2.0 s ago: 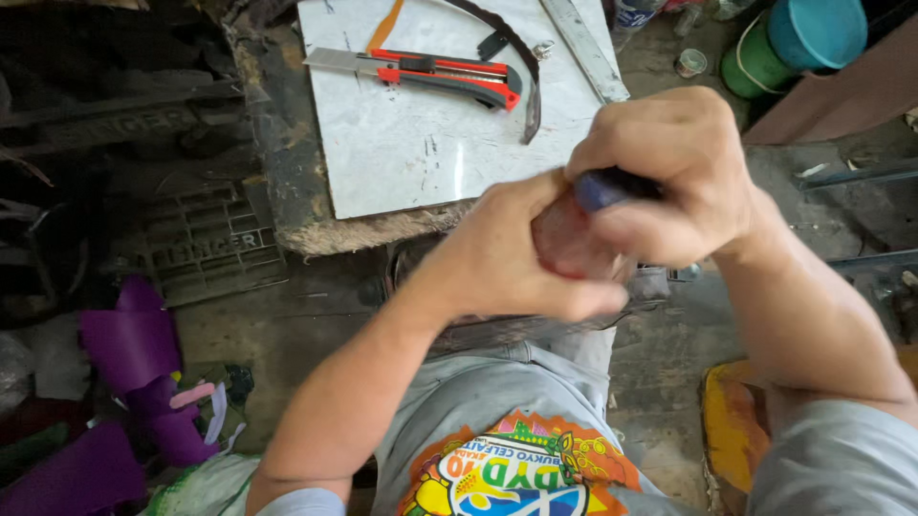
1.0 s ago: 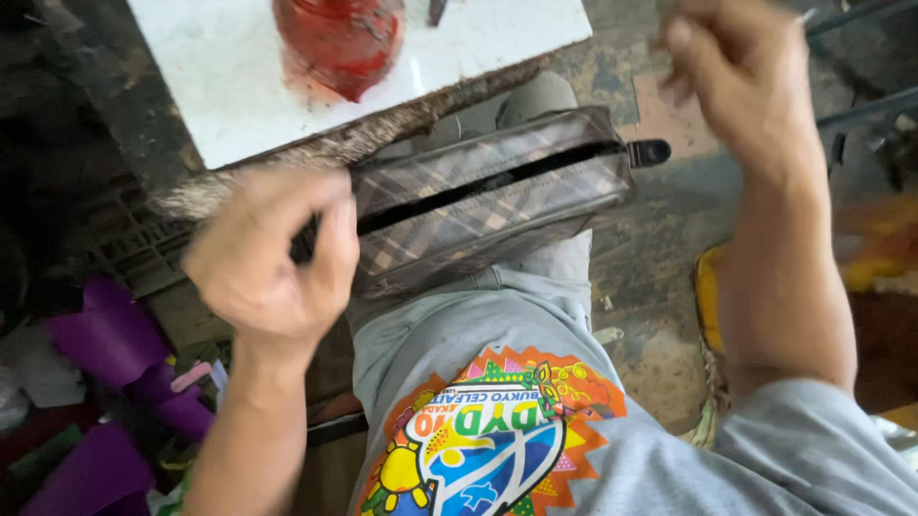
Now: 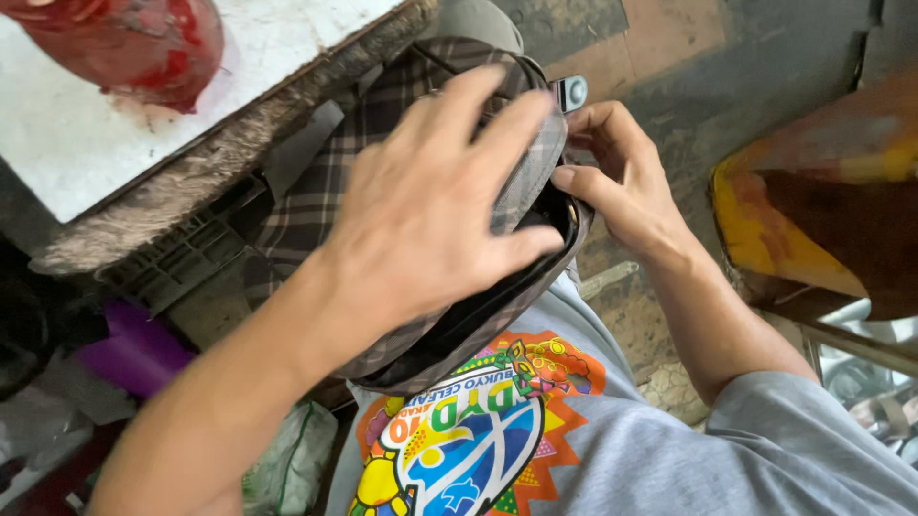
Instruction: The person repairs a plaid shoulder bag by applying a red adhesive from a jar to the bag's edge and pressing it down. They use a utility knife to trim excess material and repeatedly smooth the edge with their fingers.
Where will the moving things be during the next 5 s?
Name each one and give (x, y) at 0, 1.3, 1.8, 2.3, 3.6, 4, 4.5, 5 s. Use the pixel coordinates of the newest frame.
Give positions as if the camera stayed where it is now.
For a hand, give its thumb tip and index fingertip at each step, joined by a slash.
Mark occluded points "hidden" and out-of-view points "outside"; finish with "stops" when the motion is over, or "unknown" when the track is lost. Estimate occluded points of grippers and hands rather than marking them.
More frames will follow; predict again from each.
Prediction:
brown plaid shoulder bag: (394, 215) (418, 214) (414, 218) (422, 213) (413, 215) stops
left hand: (541, 243)/(531, 101) (546, 201)/(531, 215) (547, 204)/(531, 219) (542, 210)/(530, 217) (539, 213)/(543, 215) (537, 214)/(555, 190) (534, 205)/(528, 194) (544, 229)/(545, 205)
right hand: (562, 173)/(570, 134) (601, 188)/(594, 181) (572, 187)/(578, 202) (636, 163)/(628, 167) (579, 189)/(580, 178) (583, 186)/(583, 177) (586, 178)/(585, 176) (583, 176)/(584, 178)

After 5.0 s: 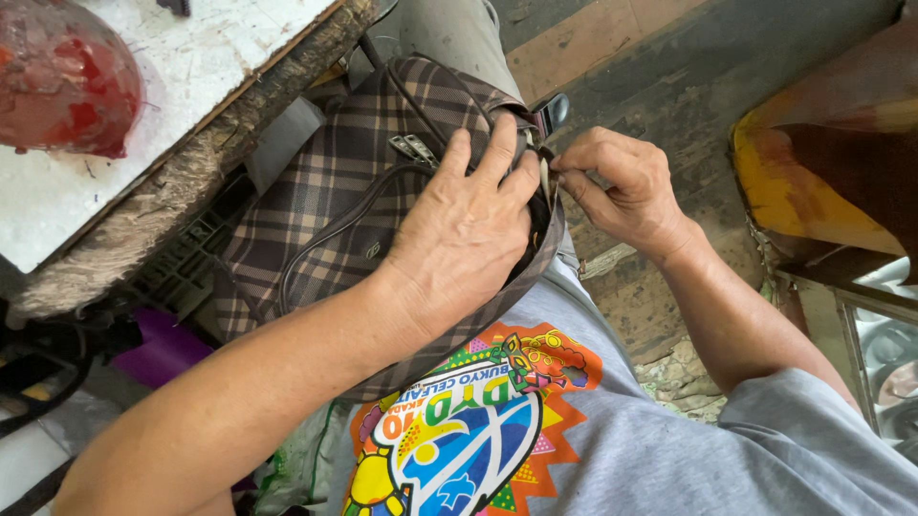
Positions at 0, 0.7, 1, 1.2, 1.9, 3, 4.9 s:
brown plaid shoulder bag: (380, 222) (375, 228) (375, 223) (378, 217) (389, 212) (389, 221) (370, 241)
red and black utility knife: hidden hidden hidden hidden outside hidden (678, 76)
left hand: (521, 226)/(524, 197) (533, 197)/(539, 204) (531, 158)/(530, 170) (538, 152)/(529, 164) (531, 153)/(520, 176) (515, 172)/(499, 184) (516, 191)/(504, 194)
right hand: (561, 164)/(562, 165) (580, 198)/(573, 201) (558, 194)/(551, 192) (555, 185)/(551, 183) (557, 182)/(558, 182) (554, 189)/(551, 187) outside

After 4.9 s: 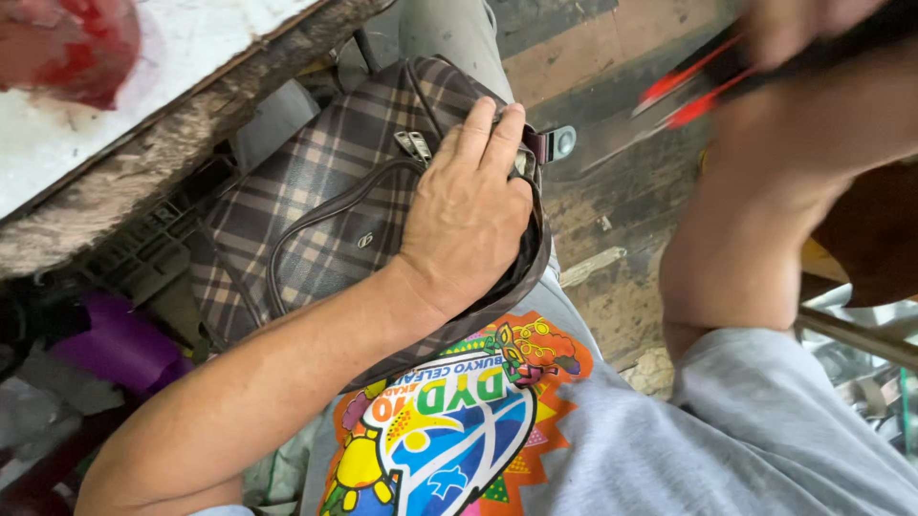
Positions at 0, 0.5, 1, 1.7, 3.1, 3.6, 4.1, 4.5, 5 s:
brown plaid shoulder bag: (370, 226) (374, 223) (372, 224) (366, 226) (374, 227) (341, 231) (370, 257) (413, 246) (420, 207)
red and black utility knife: (696, 83) (642, 112) (648, 122) (625, 117) outside hidden hidden hidden hidden
left hand: (521, 188)/(507, 191) (523, 189)/(503, 196) (524, 185)/(502, 200) (520, 187)/(505, 193) (522, 192)/(526, 162) (463, 239)/(512, 205) (453, 202)/(481, 164) (484, 154)/(518, 124) (509, 106)/(534, 81)
right hand: outside/(853, 30) (677, 109)/(664, 31) (681, 124)/(684, 58) (651, 95)/(642, 43) outside unknown

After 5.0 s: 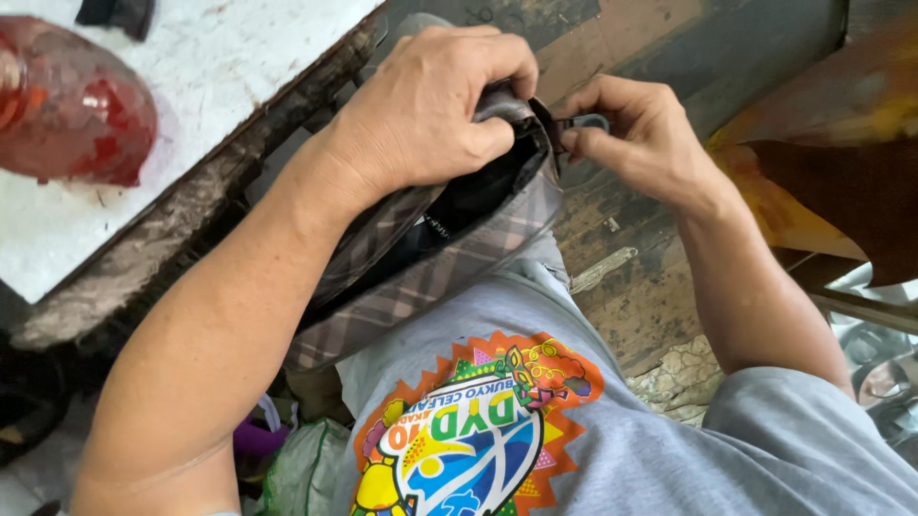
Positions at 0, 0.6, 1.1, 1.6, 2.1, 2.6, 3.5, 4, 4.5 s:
brown plaid shoulder bag: (423, 229) (404, 221) (427, 223) (367, 291) (314, 333) (301, 345) (278, 357) (276, 352) (277, 350)
left hand: (497, 126)/(518, 100) (519, 182)/(546, 167) (478, 234)/(491, 201) (405, 272)/(433, 261) (333, 345)/(316, 341) (316, 358)/(308, 363) (271, 376)/(255, 370) (266, 361)/(278, 377) (285, 375)/(305, 362)
right hand: (566, 136)/(563, 118) (568, 166)/(564, 148) (548, 205)/(546, 171) (476, 272)/(464, 227) (425, 316)/(411, 266) (386, 340)/(371, 289) (371, 347)/(354, 298) (367, 331)/(351, 284) (372, 324)/(357, 278)

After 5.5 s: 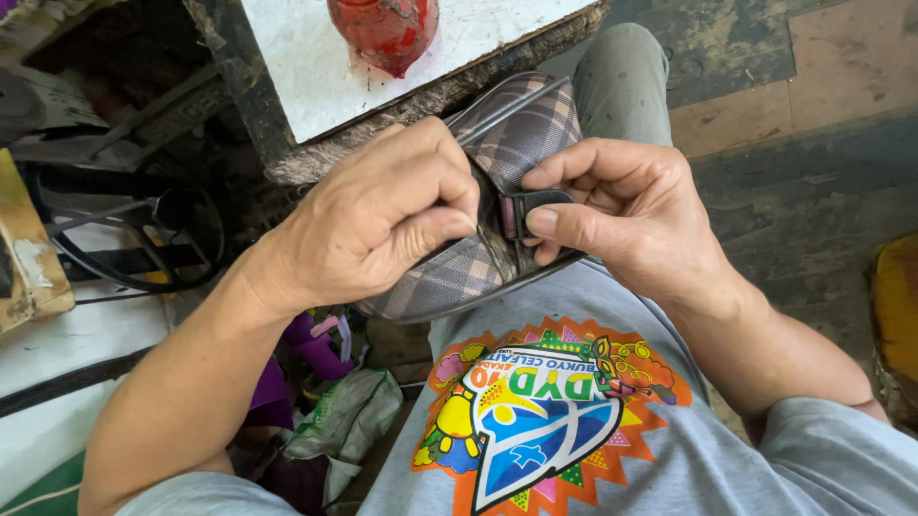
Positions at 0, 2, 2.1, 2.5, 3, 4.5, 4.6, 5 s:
brown plaid shoulder bag: (470, 208) (464, 168) (459, 176) (463, 176) (467, 180) (481, 187) (509, 182) (546, 167)
red and black utility knife: hidden hidden hidden (676, 207) (619, 235) hidden hidden hidden
left hand: (466, 215)/(461, 221) (435, 112)/(440, 126) (431, 118)/(434, 133) (435, 127)/(442, 136) (446, 141)/(458, 145) (465, 197)/(488, 227) (476, 203)/(498, 235) (381, 217)/(388, 211)

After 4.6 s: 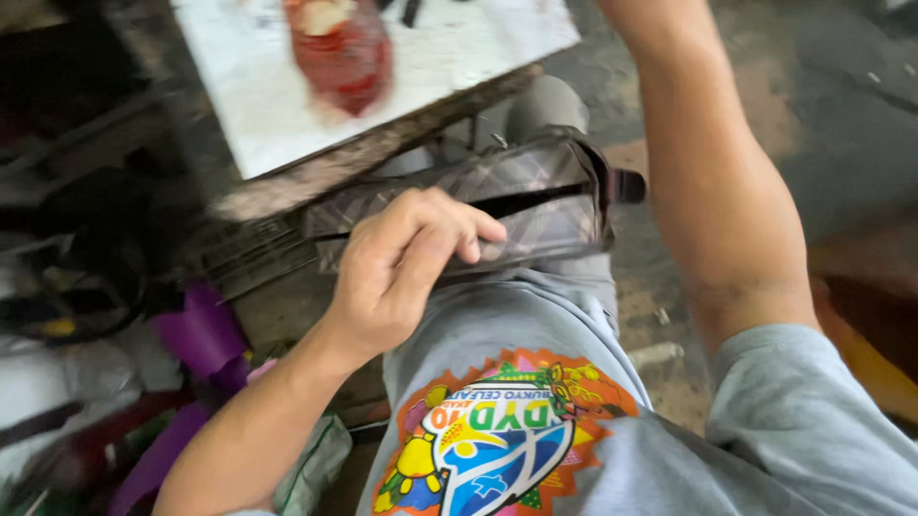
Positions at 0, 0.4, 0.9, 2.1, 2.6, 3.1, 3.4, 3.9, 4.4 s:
brown plaid shoulder bag: (473, 211) (497, 199) (526, 208) (543, 231) (512, 217) (519, 194) (519, 194) (509, 198) (485, 204)
left hand: (445, 230)/(464, 260) (343, 246)/(349, 241) (440, 303)/(447, 272) (594, 177)/(627, 149) (609, 171)/(607, 169) (592, 168)/(591, 174) (580, 189)/(609, 194) (573, 197)/(592, 202) (566, 202)/(580, 201)
right hand: (592, 11)/(613, 12) (644, 111)/(608, 132) (657, 151)/(621, 129) (663, 253)/(649, 232) (665, 214)/(646, 193) (648, 196)/(639, 185) (647, 205)/(630, 207) (638, 174)/(635, 160) (602, 164)/(615, 148)

